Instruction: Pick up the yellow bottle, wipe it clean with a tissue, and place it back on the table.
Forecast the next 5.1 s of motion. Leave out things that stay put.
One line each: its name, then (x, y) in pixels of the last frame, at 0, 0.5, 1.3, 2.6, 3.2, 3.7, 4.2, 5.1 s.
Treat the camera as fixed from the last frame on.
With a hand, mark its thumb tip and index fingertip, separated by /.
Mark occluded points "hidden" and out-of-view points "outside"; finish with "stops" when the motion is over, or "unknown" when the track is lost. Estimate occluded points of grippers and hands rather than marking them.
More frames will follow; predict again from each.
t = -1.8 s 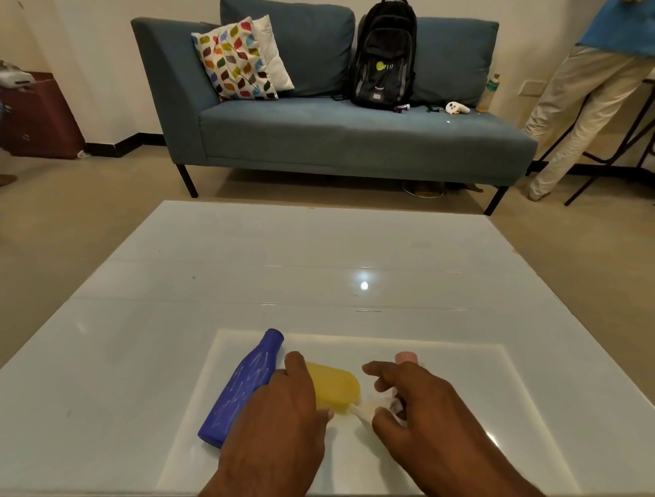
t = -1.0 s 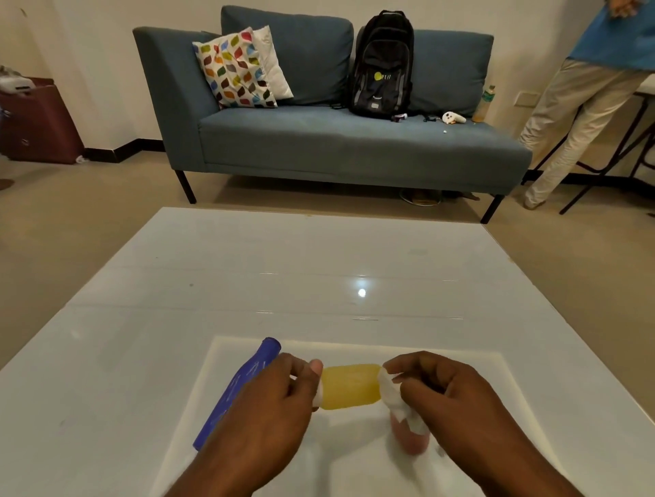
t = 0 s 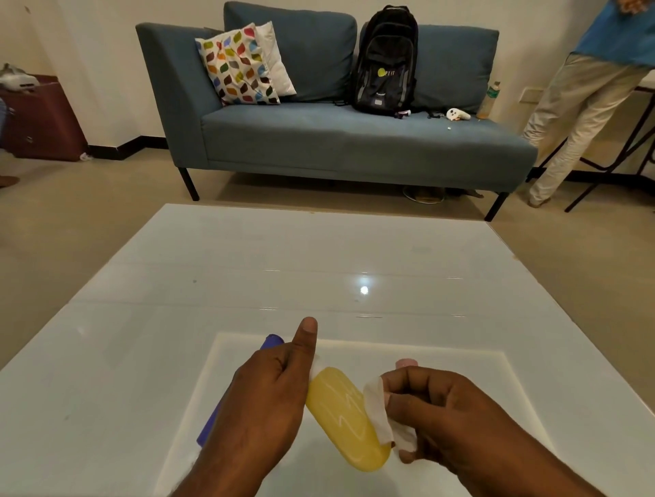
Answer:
yellow bottle: (345, 415) (349, 381) (346, 370) (350, 385) (346, 380) (346, 371) (349, 372) (343, 405)
white tissue: (385, 415) (388, 376) (364, 378) (366, 379) (366, 400) (372, 414) (370, 382) (369, 444)
left hand: (307, 318)/(285, 386) (330, 345)/(337, 360) (338, 341)/(353, 354) (344, 359)/(356, 373) (341, 357)/(354, 378) (336, 348)/(348, 368) (345, 345)/(354, 369) (338, 386)/(347, 402)
right hand: (379, 406)/(369, 405) (377, 388)/(377, 356) (378, 380)/(371, 352) (358, 396)/(360, 362) (368, 411)/(358, 392) (366, 420)/(357, 402) (374, 393)/(362, 377) (368, 458)/(357, 449)

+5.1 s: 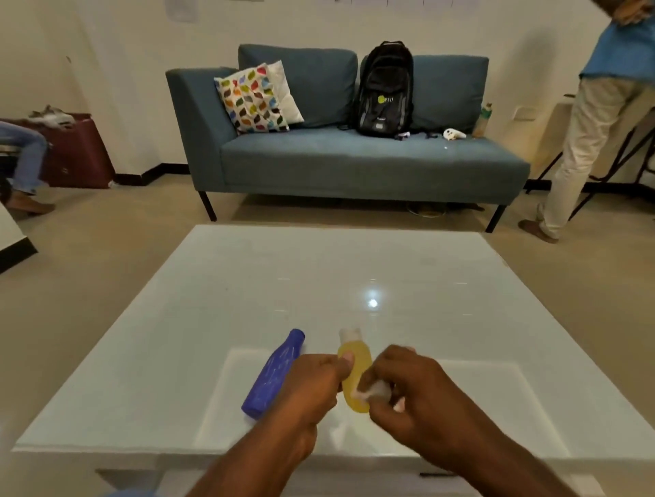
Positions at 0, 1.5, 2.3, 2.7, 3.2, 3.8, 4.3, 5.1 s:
yellow bottle: (354, 371) (355, 357) (376, 343) (374, 339) (372, 337) (369, 348) stops
white tissue: (374, 391) (371, 378) (398, 324) (373, 356) (374, 354) (382, 346) (391, 344) (388, 344)
left hand: (350, 357)/(357, 370) (349, 338)/(351, 348) (364, 338)/(376, 330) (362, 340)/(379, 331) (359, 340)/(373, 329) (360, 333)/(374, 338) (371, 343)/(378, 331) (369, 336)/(375, 323)
right hand: (373, 401)/(365, 394) (383, 376)/(365, 374) (402, 334)/(396, 311) (373, 366)/(367, 350) (375, 361)/(367, 345) (382, 356)/(375, 336) (387, 349)/(389, 330) (386, 346)/(389, 339)

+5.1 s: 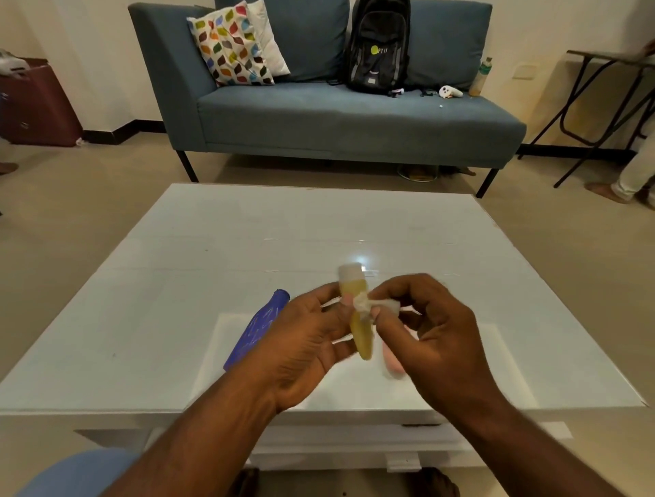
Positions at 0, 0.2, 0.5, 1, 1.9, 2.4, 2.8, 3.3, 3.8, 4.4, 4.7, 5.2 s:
yellow bottle: (358, 313) (351, 301) (367, 318) (365, 313) (367, 316) (369, 317) (373, 325) (371, 317) (363, 321) (354, 331) (350, 331) (342, 333)
white tissue: (376, 305) (369, 305) (381, 296) (379, 296) (386, 296) (383, 298) (395, 296) (390, 293) (381, 310) (384, 303) (375, 312) (362, 338)
left hand: (356, 297)/(362, 284) (345, 286)/(359, 275) (359, 301)/(380, 288) (358, 295)/(376, 286) (357, 297)/(377, 292) (359, 297)/(380, 289) (363, 308)/(384, 297) (360, 301)/(381, 290) (359, 305)/(369, 298) (356, 300)/(359, 303) (351, 300)/(357, 303) (345, 301)/(353, 303)
right hand: (374, 307)/(377, 301) (372, 312)/(371, 300) (383, 302)/(383, 290) (382, 300)/(382, 287) (390, 299)/(388, 286) (387, 305)/(384, 294) (395, 302)/(391, 289) (394, 299)/(389, 286) (384, 312)/(378, 307) (384, 307)/(381, 294) (374, 317)/(371, 306) (362, 339)/(365, 335)

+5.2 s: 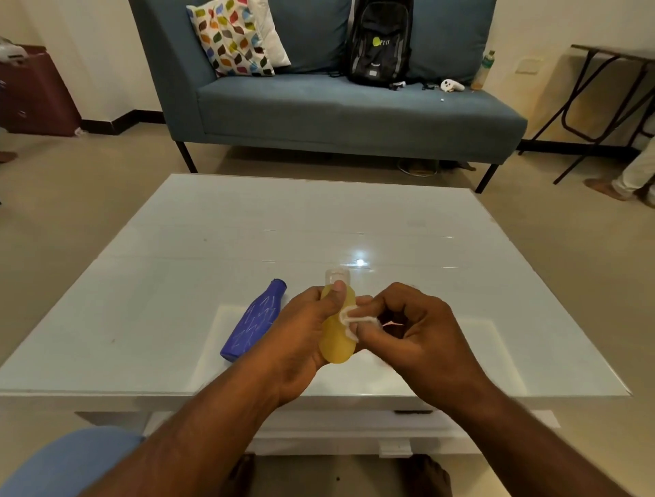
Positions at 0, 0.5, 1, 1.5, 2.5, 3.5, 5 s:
white tissue: (355, 322) (359, 318) (381, 302) (381, 291) (366, 321) (364, 298) (362, 309)
left hand: (340, 286)/(348, 289) (338, 283)/(352, 282) (345, 286)/(355, 283) (343, 282)/(356, 285) (341, 283)/(350, 288) (340, 289)/(356, 279) (339, 283)/(358, 279)
right hand: (355, 323)/(358, 320) (360, 317)/(357, 314) (388, 299)/(376, 297) (377, 297)/(383, 275) (366, 321)/(354, 316) (363, 306)/(368, 293) (360, 313)/(363, 300)

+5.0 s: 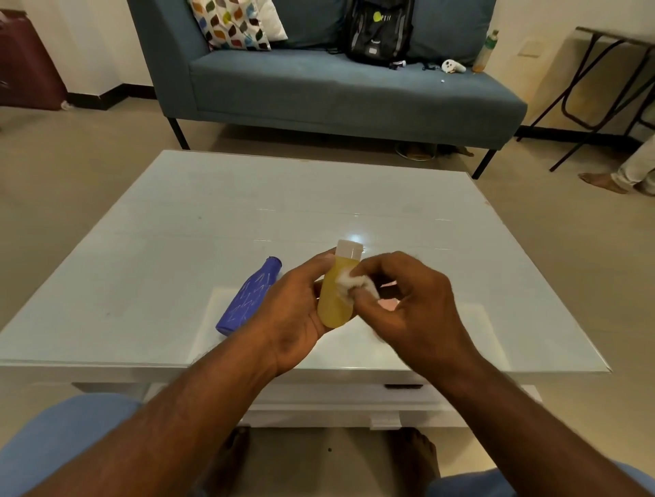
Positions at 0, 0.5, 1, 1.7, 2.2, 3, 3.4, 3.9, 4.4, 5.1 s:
yellow bottle: (339, 286) (342, 288) (340, 285) (336, 283) (339, 283) (340, 272) (339, 278) (344, 289) (339, 274) (335, 274)
white tissue: (356, 284) (367, 274) (365, 282) (350, 287) (356, 286) (349, 292) (348, 296) (370, 277) (337, 298) (340, 302)
left hand: (334, 259)/(352, 256) (336, 259)/(355, 255) (335, 258)/(351, 253) (331, 257)/(346, 254) (335, 258)/(349, 255) (322, 239)/(339, 276) (320, 243)/(344, 275) (318, 246)/(353, 289) (317, 245)/(345, 287) (311, 243)/(344, 274)
right hand: (355, 288)/(358, 275) (364, 281)/(365, 264) (364, 282)/(357, 273) (354, 292)/(353, 278) (359, 284)/(353, 273) (348, 290)/(349, 277) (348, 297)/(346, 283) (364, 277)/(365, 266) (346, 297)/(341, 280) (339, 302)/(334, 289)

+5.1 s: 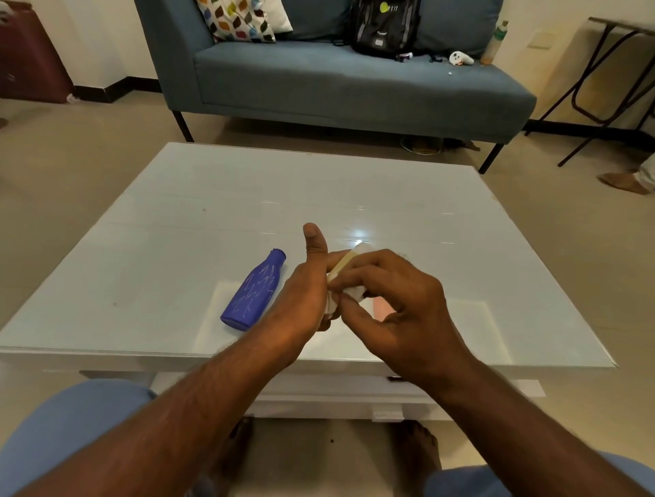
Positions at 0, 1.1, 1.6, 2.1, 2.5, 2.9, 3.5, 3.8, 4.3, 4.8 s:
yellow bottle: (341, 266) (349, 272) (339, 281) (337, 279) (335, 274) (318, 259) (343, 273) (355, 285) (338, 290) (338, 290)
white tissue: (345, 294) (366, 278) (359, 276) (345, 281) (353, 284) (348, 293) (363, 279) (374, 258) (359, 288) (357, 293)
left hand: (316, 235)/(350, 267) (342, 249)/(357, 289) (341, 254)/(356, 253) (333, 251)/(356, 252) (318, 242)/(351, 245) (295, 230)/(335, 226) (327, 242)/(362, 244) (355, 249)/(370, 251) (350, 247)/(354, 257) (350, 250)/(354, 253)
right hand: (344, 295)/(339, 282) (364, 280)/(361, 270) (362, 280)/(355, 263) (357, 283)/(346, 266) (357, 281)/(353, 270) (349, 291)/(345, 284) (370, 275)/(361, 267) (378, 261)/(383, 243) (359, 286)/(358, 274) (357, 289)/(358, 280)

